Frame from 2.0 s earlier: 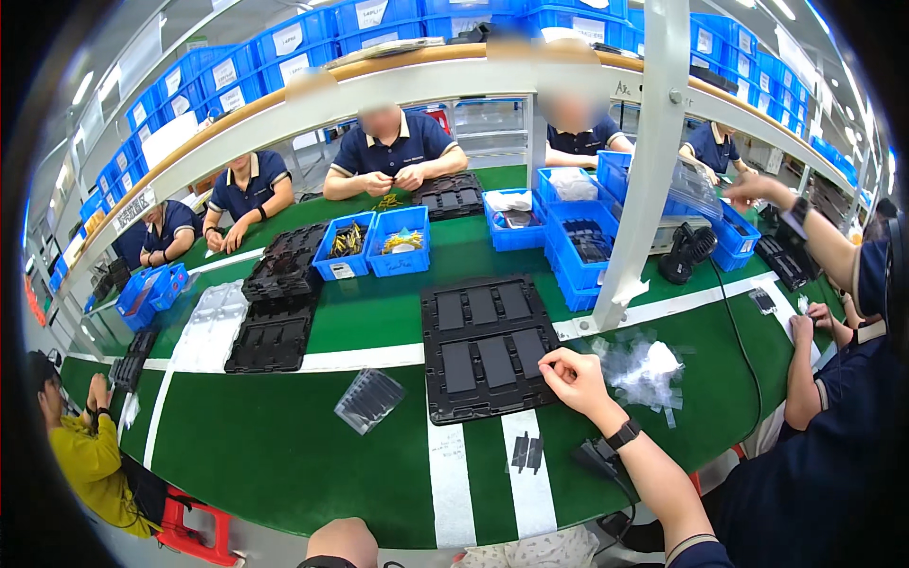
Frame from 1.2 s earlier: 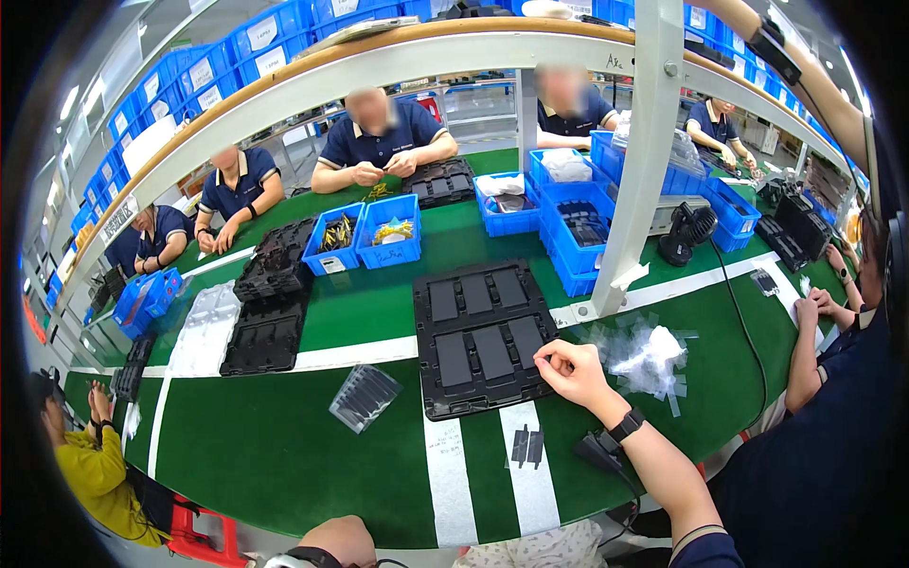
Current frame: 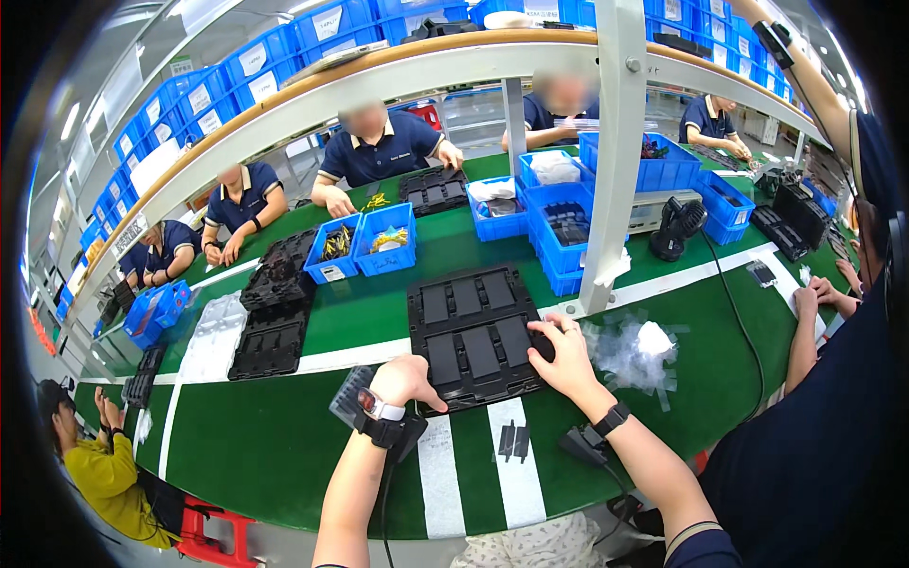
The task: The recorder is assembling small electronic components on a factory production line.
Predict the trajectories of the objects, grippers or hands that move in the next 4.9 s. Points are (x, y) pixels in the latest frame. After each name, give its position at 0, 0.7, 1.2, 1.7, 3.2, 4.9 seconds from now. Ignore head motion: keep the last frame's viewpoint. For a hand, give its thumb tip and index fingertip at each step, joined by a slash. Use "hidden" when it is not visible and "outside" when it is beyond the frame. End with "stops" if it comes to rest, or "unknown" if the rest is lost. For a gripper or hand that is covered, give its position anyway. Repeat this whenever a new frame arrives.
right hand: (533, 350)/(533, 333) (532, 357)/(538, 322) (533, 358)/(539, 322) (533, 357)/(539, 322) (542, 354)/(546, 320) (546, 354)/(549, 319)

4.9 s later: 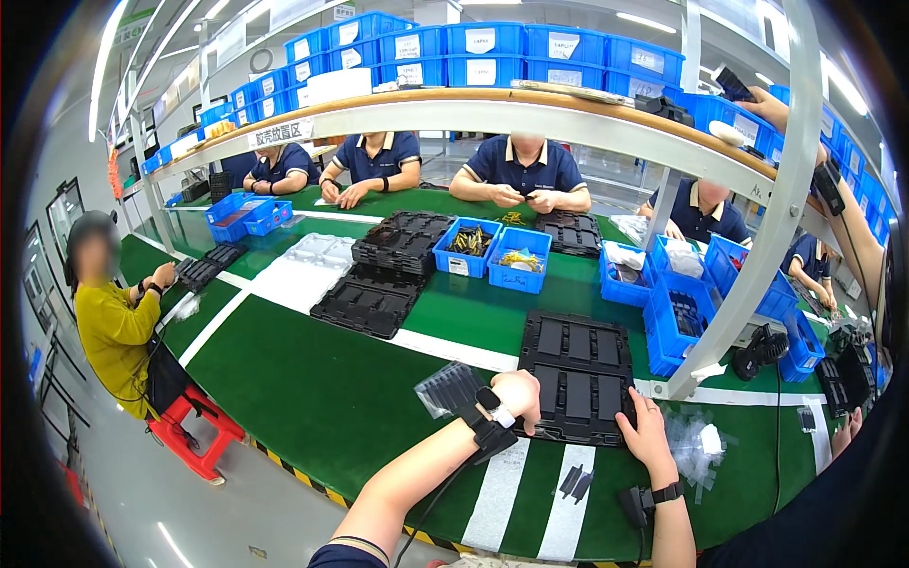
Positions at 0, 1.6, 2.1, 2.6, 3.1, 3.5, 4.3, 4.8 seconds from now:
left hand: (526, 432)/(512, 408) (526, 431)/(512, 409) (526, 431)/(512, 408) (526, 430)/(512, 407) (521, 432)/(505, 405) (517, 432)/(498, 402) (510, 427)/(491, 395) (508, 427)/(488, 394)

